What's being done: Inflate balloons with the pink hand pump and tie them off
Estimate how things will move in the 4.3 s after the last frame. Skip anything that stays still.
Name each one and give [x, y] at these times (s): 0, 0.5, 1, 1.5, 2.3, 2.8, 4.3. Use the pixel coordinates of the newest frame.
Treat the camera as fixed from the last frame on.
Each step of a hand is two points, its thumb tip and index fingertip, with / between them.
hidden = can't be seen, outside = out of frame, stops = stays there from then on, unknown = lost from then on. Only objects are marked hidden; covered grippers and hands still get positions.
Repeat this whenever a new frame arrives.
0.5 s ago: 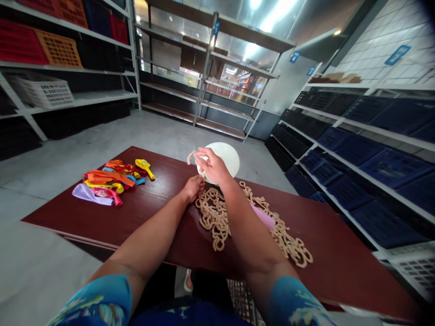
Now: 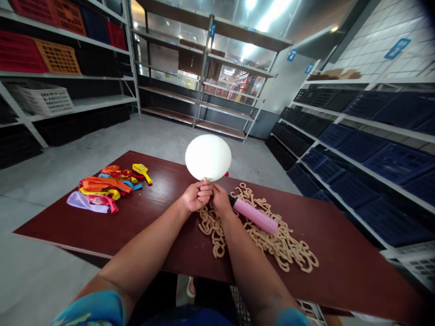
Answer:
white balloon: [208, 158] [231, 157] [218, 155] [211, 160] [205, 157] [210, 161] [216, 162]

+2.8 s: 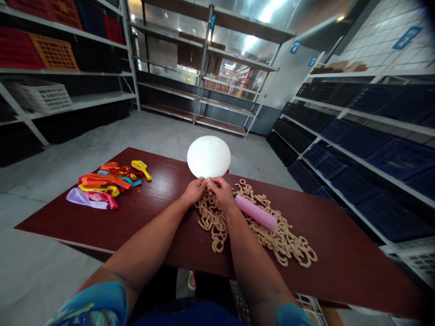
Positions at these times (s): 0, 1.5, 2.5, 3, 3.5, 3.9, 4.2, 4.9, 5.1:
yellow Hello Kitty balloon: [139, 166] [139, 166] [139, 166] [176, 173] [214, 181] [210, 177] [202, 174] [189, 180] [188, 180]
pink hand pump: [253, 211] [253, 211] [253, 211] [253, 211] [253, 211] [253, 211] [253, 211] [239, 206] [232, 208]
left hand: [209, 180]/[209, 187] [203, 175]/[202, 183] [166, 165]/[158, 163] [166, 169]/[163, 171] [215, 189]/[213, 186] [211, 191]/[212, 186] [208, 186]/[207, 187] [190, 173]/[190, 171] [189, 172]/[190, 171]
right hand: [209, 182]/[210, 183] [211, 183]/[209, 185] [217, 180]/[215, 181] [214, 181]/[213, 183] [221, 175]/[211, 181] [214, 181]/[211, 180] [208, 180]/[211, 175] [247, 219]/[250, 205] [243, 223]/[244, 207]

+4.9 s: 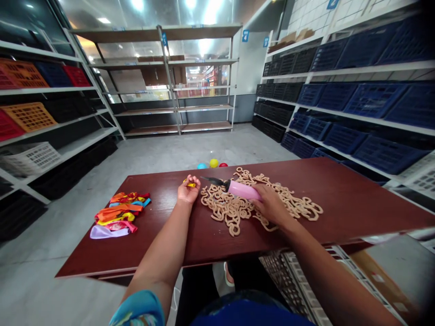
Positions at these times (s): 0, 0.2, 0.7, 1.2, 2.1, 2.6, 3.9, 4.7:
yellow Hello Kitty balloon: [192, 185] [191, 185] [188, 182] [181, 178] [166, 171] [115, 141] [122, 130] [94, 123]
pink hand pump: [241, 190] [235, 194] [231, 192] [209, 188] [209, 181] [212, 176] stops
left hand: [190, 179]/[190, 176] [189, 178]/[189, 176] [192, 177]/[192, 175] [178, 174]/[178, 175] [171, 155]/[181, 171] [148, 123]/[153, 137] [160, 124]/[165, 138] [146, 117]/[149, 132]
right hand: [252, 199]/[250, 186] [250, 204]/[246, 190] [245, 202]/[243, 189] [221, 197]/[220, 183] [217, 191]/[219, 183] [218, 189]/[221, 180] stops

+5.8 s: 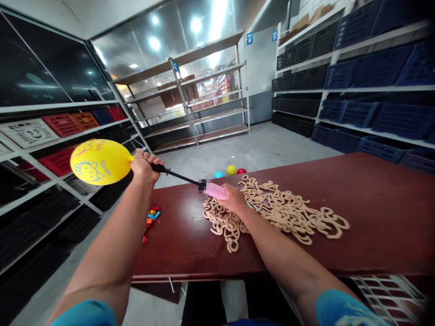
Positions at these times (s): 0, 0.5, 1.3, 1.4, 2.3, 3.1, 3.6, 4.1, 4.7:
yellow Hello Kitty balloon: [101, 162] [150, 179] [135, 171] [147, 176] [134, 168] [111, 172] [140, 156] [110, 145] [111, 164]
left hand: [140, 147]/[144, 159] [179, 164]/[184, 176] [171, 162]/[174, 172] [177, 166]/[182, 176] [173, 162]/[176, 172] [152, 156]/[155, 165] [176, 151]/[176, 159] [158, 136]/[158, 146] [164, 152]/[166, 161]

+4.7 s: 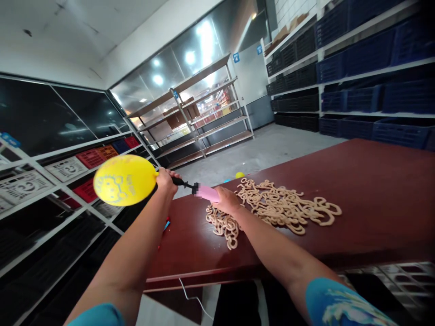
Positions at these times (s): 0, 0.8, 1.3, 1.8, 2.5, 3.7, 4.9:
yellow Hello Kitty balloon: [125, 180] [148, 173] [103, 165] [146, 180] [122, 176] [153, 186] [157, 187]
left hand: [164, 166]/[166, 173] [177, 173]/[182, 182] [145, 164]/[149, 172] [179, 171]/[184, 179] [160, 167]/[163, 173] [179, 175]/[182, 179] [181, 174]/[185, 179]
right hand: [214, 201]/[214, 191] [220, 203]/[221, 194] stops

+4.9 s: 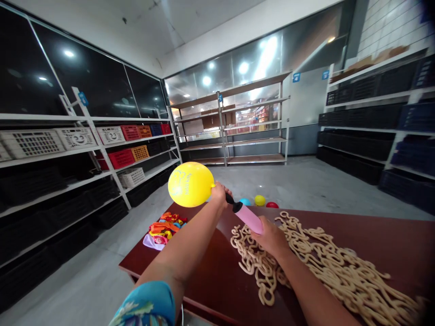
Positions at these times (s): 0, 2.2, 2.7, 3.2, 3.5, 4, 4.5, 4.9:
yellow Hello Kitty balloon: [191, 185] [226, 208] [277, 196] [243, 186] [219, 192] [234, 183] [236, 198] [251, 198]
pink hand pump: [246, 215] [298, 252] stops
short beige string piece: hidden hidden hidden hidden [243, 252] [252, 225] [249, 225] [241, 226]
left hand: [219, 180]/[222, 188] [240, 219]/[239, 218] [253, 231]/[252, 239] [234, 214]/[231, 219] [225, 210]/[224, 214] [227, 210]/[228, 213] [235, 214]/[238, 219] [239, 215]/[240, 221]
right hand: [255, 229]/[258, 224] [237, 236]/[240, 219] [249, 225]/[248, 226] [242, 234]/[242, 230] [246, 256]/[241, 254] [254, 224]/[255, 220] [257, 223]/[248, 220] [252, 228]/[241, 225]

